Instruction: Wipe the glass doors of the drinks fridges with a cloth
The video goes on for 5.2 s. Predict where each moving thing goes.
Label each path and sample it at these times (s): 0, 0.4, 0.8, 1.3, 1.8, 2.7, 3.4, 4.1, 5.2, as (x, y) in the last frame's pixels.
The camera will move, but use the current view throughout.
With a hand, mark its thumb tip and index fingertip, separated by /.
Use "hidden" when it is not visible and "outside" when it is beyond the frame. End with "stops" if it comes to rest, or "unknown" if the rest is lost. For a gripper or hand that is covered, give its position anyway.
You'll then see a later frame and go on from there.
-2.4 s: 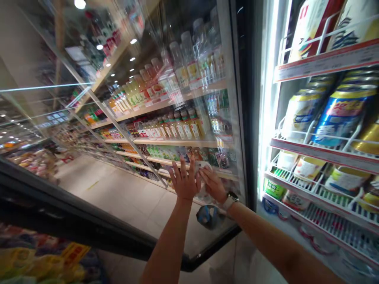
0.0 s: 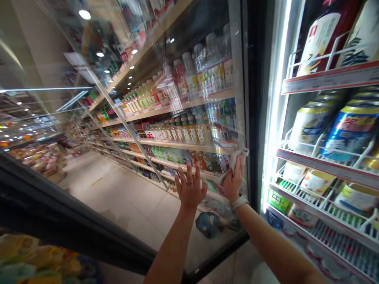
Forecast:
white cloth: (236, 161) (232, 160) (208, 169) (216, 169) (219, 157) (181, 174) (160, 184) (160, 181) (204, 191)
black-framed glass fridge door: (155, 134) (155, 133) (156, 132) (148, 137) (147, 140) (143, 140) (142, 143) (143, 138) (153, 140)
left hand: (201, 179)/(198, 166) (200, 179)/(198, 166) (201, 179)/(198, 165) (167, 192)/(152, 182) (171, 197)/(154, 183) (161, 204)/(146, 191) (153, 210)/(133, 201) (151, 206)/(134, 198) (197, 193)/(191, 179)
right hand: (230, 171)/(237, 157) (233, 169)/(234, 156) (205, 183)/(205, 171) (214, 182)/(215, 166) (219, 170)/(216, 155) (186, 186)/(170, 180) (164, 198)/(148, 192) (166, 193)/(149, 189) (203, 202)/(195, 202)

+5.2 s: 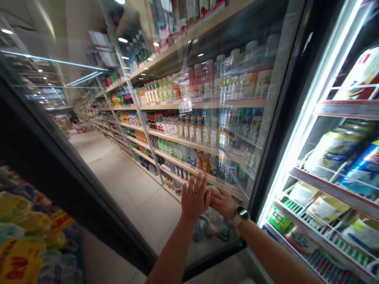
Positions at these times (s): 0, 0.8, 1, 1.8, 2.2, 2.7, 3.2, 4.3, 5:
white cloth: (211, 192) (217, 168) (218, 186) (229, 179) (239, 139) (241, 168) (256, 177) (251, 174) (228, 157)
black-framed glass fridge door: (175, 130) (177, 127) (177, 123) (184, 117) (181, 119) (178, 120) (175, 121) (175, 119) (173, 123)
left hand: (208, 192)/(205, 177) (206, 188)/(204, 175) (206, 188)/(204, 175) (221, 164)/(224, 150) (223, 169)/(225, 153) (226, 170)/(227, 155) (225, 171)/(227, 156) (223, 170)/(226, 155) (217, 174)/(221, 156)
right hand: (209, 202)/(201, 201) (216, 181)/(207, 171) (217, 195)/(210, 184) (226, 190)/(223, 178) (232, 155)/(235, 138) (238, 177)/(242, 163) (248, 186)/(258, 175) (243, 181)/(254, 169) (221, 171)/(216, 159)

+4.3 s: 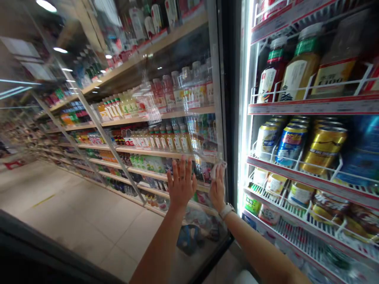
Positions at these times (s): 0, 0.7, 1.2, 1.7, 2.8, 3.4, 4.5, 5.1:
white cloth: (218, 172) (194, 161) (174, 193) (164, 150) (178, 193) (174, 136) (196, 181) (196, 176)
black-framed glass fridge door: (135, 136) (133, 139) (127, 142) (133, 141) (133, 142) (139, 138) stops
left hand: (192, 174)/(190, 160) (186, 180)/(185, 162) (157, 182)/(140, 167) (152, 177)/(138, 164) (152, 175)/(139, 162) (183, 168)/(174, 153) (184, 169)/(182, 155) (183, 169)/(182, 155)
right hand: (213, 180)/(219, 167) (192, 175)/(183, 166) (178, 202)/(166, 203) (170, 163)/(153, 157) (184, 199)/(173, 203) (181, 151)/(166, 146) (197, 192)/(189, 182) (197, 187)/(189, 176)

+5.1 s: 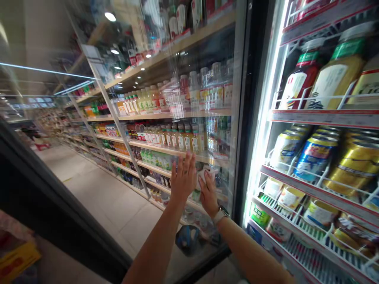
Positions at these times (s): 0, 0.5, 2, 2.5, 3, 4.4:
white cloth: (205, 178) (205, 155) (204, 173) (206, 155) (204, 165) (205, 173)
right hand: (205, 189)/(199, 177) (203, 168)/(198, 155) (202, 186)/(197, 173) (200, 169)/(197, 155) (201, 178)/(198, 165) (208, 179)/(202, 171)

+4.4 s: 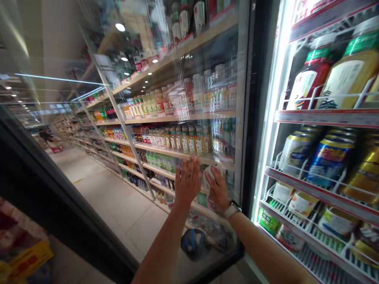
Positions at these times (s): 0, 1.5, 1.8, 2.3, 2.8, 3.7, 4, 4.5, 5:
white cloth: (210, 177) (223, 170) (225, 149) (235, 152) (237, 171) (185, 146) (179, 153) (173, 137) (190, 165)
black-framed glass fridge door: (159, 134) (166, 137) (166, 138) (164, 138) (163, 139) (155, 146) (156, 146) (161, 145) (166, 141)
left hand: (198, 173)/(198, 160) (210, 168)/(207, 153) (210, 169)/(208, 153) unknown
right hand: (213, 183)/(206, 175) (222, 179)/(216, 168) (222, 160)/(216, 148) (234, 163)/(228, 151) (235, 181)/(230, 169) (194, 155)/(176, 155) (190, 162)/(172, 163) (184, 147)/(161, 146) (196, 170)/(182, 170)

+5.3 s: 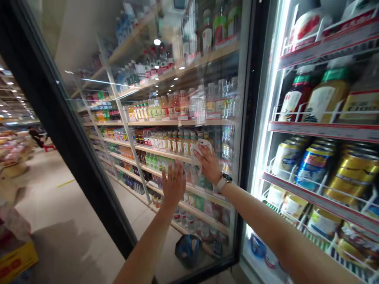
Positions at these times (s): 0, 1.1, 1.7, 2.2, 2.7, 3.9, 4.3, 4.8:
white cloth: (202, 151) (220, 175) (219, 173) (229, 171) (209, 179) (202, 184) (235, 172) (211, 179)
left hand: (183, 175)/(182, 164) (194, 184)/(192, 173) (194, 182)/(192, 171) (194, 183)/(192, 171) (194, 183)/(191, 171) (194, 186)/(193, 174) (197, 186)/(194, 174) (168, 191)/(161, 180)
right hand: (202, 160)/(192, 151) (216, 184)/(215, 170) (214, 183)/(216, 169) (225, 178)/(225, 166) (212, 188)/(202, 180) (199, 197)/(193, 187) (230, 181)/(232, 168) (210, 190)/(206, 177)

